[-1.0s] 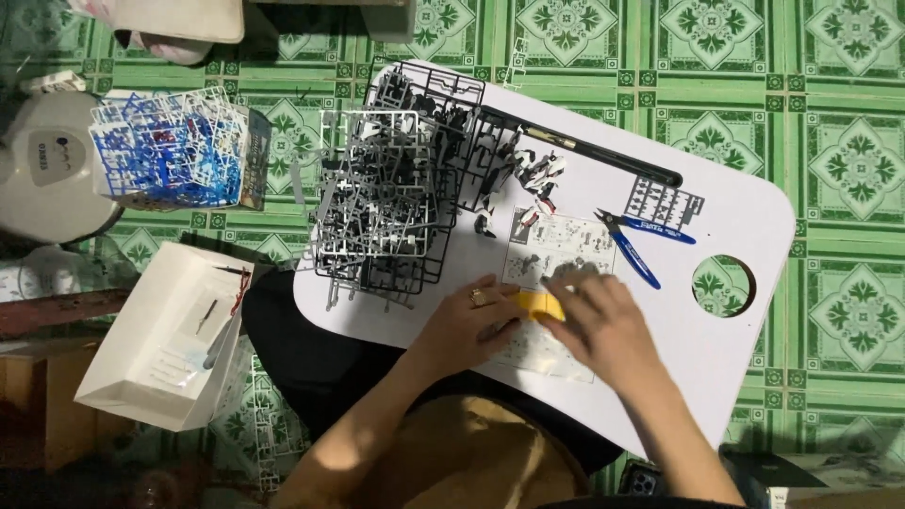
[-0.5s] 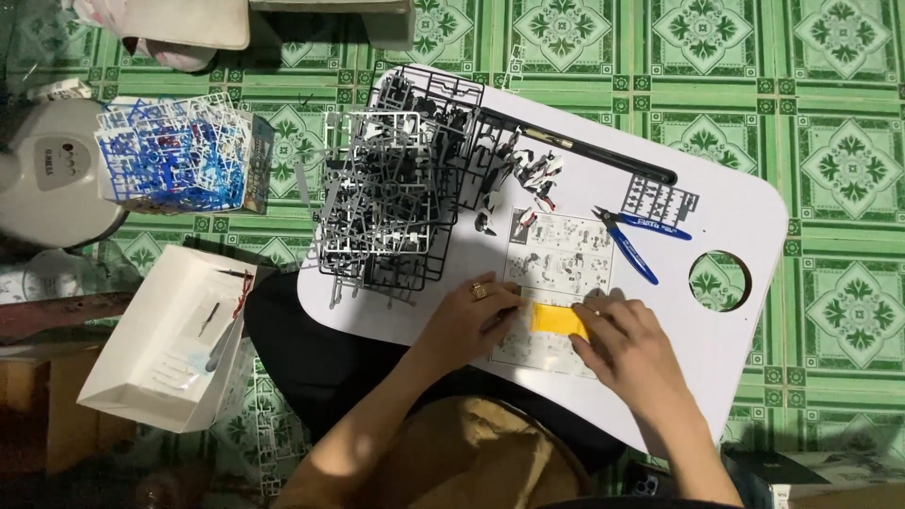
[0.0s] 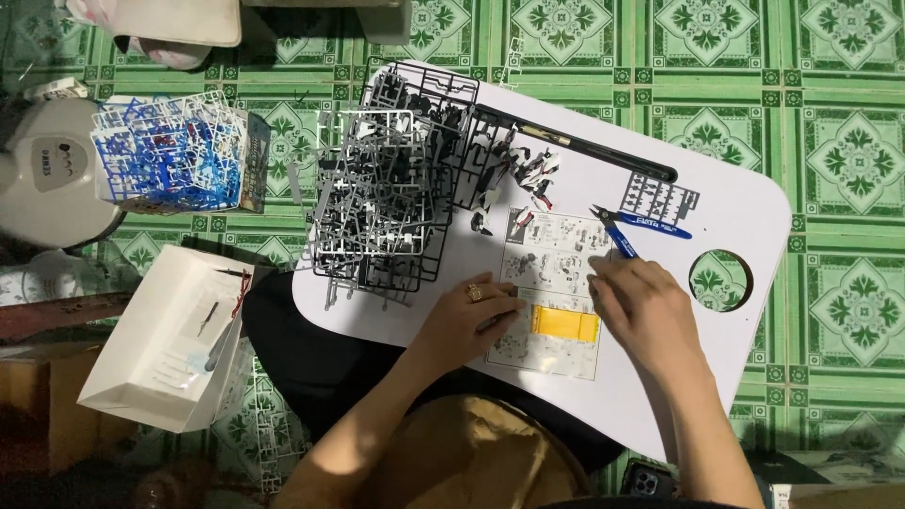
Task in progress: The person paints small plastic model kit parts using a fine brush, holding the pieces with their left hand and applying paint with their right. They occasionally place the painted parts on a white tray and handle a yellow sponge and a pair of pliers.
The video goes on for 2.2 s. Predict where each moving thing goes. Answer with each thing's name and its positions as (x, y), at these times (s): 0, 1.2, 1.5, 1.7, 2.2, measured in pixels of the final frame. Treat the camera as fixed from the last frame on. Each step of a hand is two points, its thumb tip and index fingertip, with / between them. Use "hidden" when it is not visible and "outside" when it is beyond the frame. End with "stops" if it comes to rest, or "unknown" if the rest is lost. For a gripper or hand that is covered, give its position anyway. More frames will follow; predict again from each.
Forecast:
small white plastic model part: hidden (548, 205) (565, 213) (572, 221) (601, 210)
right hand: (590, 282)/(597, 279) (555, 233)/(566, 224) (581, 227)/(588, 218) (582, 234)/(581, 227) (617, 223)/(614, 212)

